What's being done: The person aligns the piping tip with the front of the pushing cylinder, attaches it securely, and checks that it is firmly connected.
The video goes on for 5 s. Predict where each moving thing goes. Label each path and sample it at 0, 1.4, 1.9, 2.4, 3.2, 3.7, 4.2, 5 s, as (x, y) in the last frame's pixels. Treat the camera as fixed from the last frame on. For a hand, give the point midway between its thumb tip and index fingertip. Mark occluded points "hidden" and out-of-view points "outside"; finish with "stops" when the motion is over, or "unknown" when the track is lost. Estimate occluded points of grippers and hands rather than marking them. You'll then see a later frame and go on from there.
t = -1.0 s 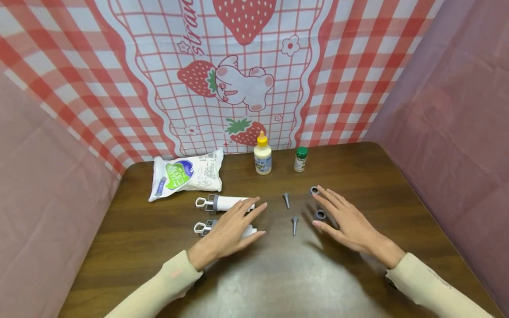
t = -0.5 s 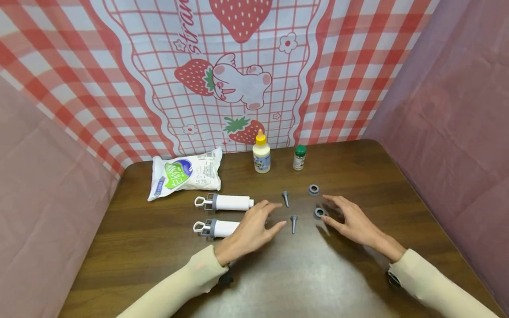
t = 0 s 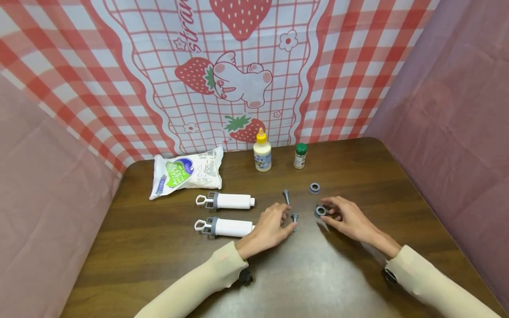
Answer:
slender gray piping tip: (294, 221) (295, 220) (296, 228) (301, 225) (302, 221) (302, 218) (305, 218) (309, 220)
gray coupler ring: (321, 210) (318, 211) (320, 214) (319, 216) (315, 215) (309, 217) (306, 217) (304, 218)
right hand: (321, 209) (314, 213) (316, 215) (317, 217) (315, 216) (309, 219) (307, 219) (304, 218)

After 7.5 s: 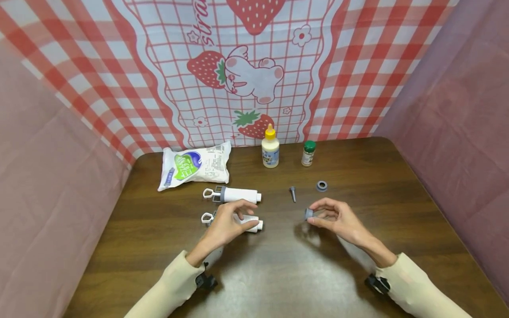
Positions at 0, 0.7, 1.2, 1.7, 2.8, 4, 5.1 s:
white piping syringe with gray collar: (235, 223) (235, 223) (235, 221) (235, 224) (240, 226) (252, 228) (258, 227)
slender gray piping tip: (317, 216) (317, 215) (316, 217) (315, 217) (309, 221) (297, 223) (299, 223)
gray coupler ring: (309, 214) (308, 214) (307, 216) (305, 216) (299, 220) (287, 224) (289, 222)
left hand: (258, 216) (233, 219) (231, 222) (231, 226) (236, 229) (247, 231) (254, 229)
right hand: (309, 215) (307, 216) (307, 217) (306, 218) (299, 222) (288, 224) (289, 223)

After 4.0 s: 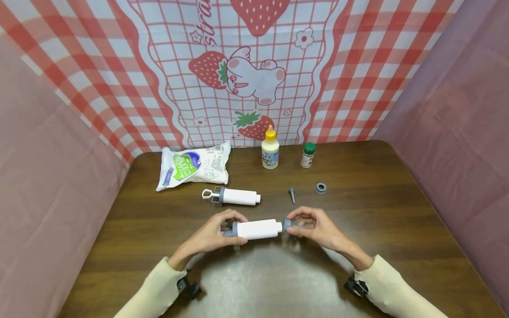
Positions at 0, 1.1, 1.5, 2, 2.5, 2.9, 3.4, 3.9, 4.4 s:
white piping syringe with gray collar: (251, 230) (258, 228) stops
left hand: (247, 232) (254, 230) stops

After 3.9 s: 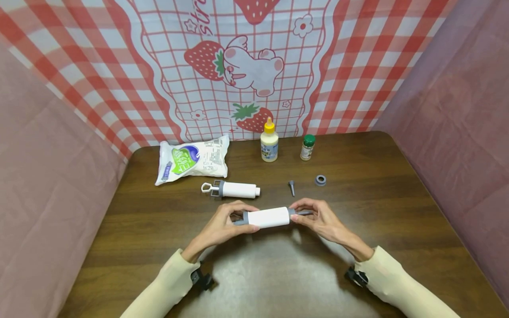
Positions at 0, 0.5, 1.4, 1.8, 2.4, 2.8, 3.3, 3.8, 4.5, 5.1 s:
white piping syringe with gray collar: (262, 218) (260, 219) (262, 219) (262, 219) (262, 223) (261, 221) (261, 221) (260, 222) (256, 224) (245, 227)
slender gray piping tip: (303, 213) (301, 213) (304, 212) (303, 209) (305, 212) (302, 211) (302, 211) (301, 214) (295, 217) (283, 221)
gray coupler ring: (292, 213) (291, 214) (292, 213) (291, 211) (292, 216) (291, 214) (290, 214) (290, 216) (284, 218) (272, 223)
left hand: (259, 220) (256, 220) (258, 221) (259, 222) (261, 226) (260, 224) (260, 224) (259, 225) (253, 228) (243, 229)
right hand: (290, 214) (289, 215) (289, 212) (290, 211) (290, 213) (289, 215) (288, 214) (287, 217) (282, 220) (271, 224)

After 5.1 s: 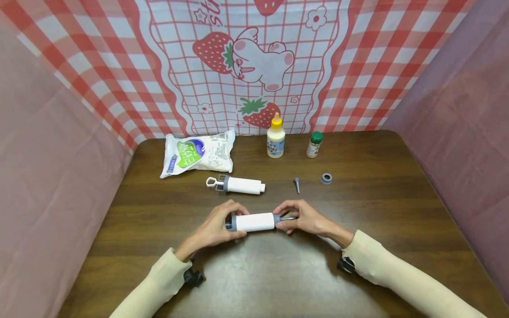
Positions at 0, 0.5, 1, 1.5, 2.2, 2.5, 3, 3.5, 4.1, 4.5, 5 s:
left hand: (247, 225) (243, 222) (244, 221) (244, 221) (252, 210) (269, 194) (287, 183) (295, 176) (298, 180) stops
right hand: (275, 220) (271, 220) (272, 221) (274, 221) (284, 212) (301, 202) (326, 186) (332, 178) (327, 179) (323, 179) (323, 180)

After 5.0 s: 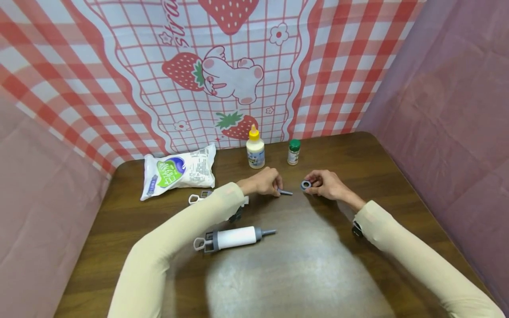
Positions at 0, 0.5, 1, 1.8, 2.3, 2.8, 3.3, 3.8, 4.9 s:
slender gray piping tip: (285, 193) (286, 187) (280, 182) (272, 184) (276, 193) (279, 200) (282, 204) stops
gray coupler ring: (305, 185) (306, 186) (305, 189) (296, 188) (289, 192) (280, 201) (277, 203) stops
left hand: (280, 192) (280, 189) (274, 184) (267, 186) (270, 194) (273, 200) (272, 204) (271, 204) (256, 205)
right hand: (305, 186) (305, 187) (304, 190) (298, 189) (290, 193) (283, 200) (279, 203) stops

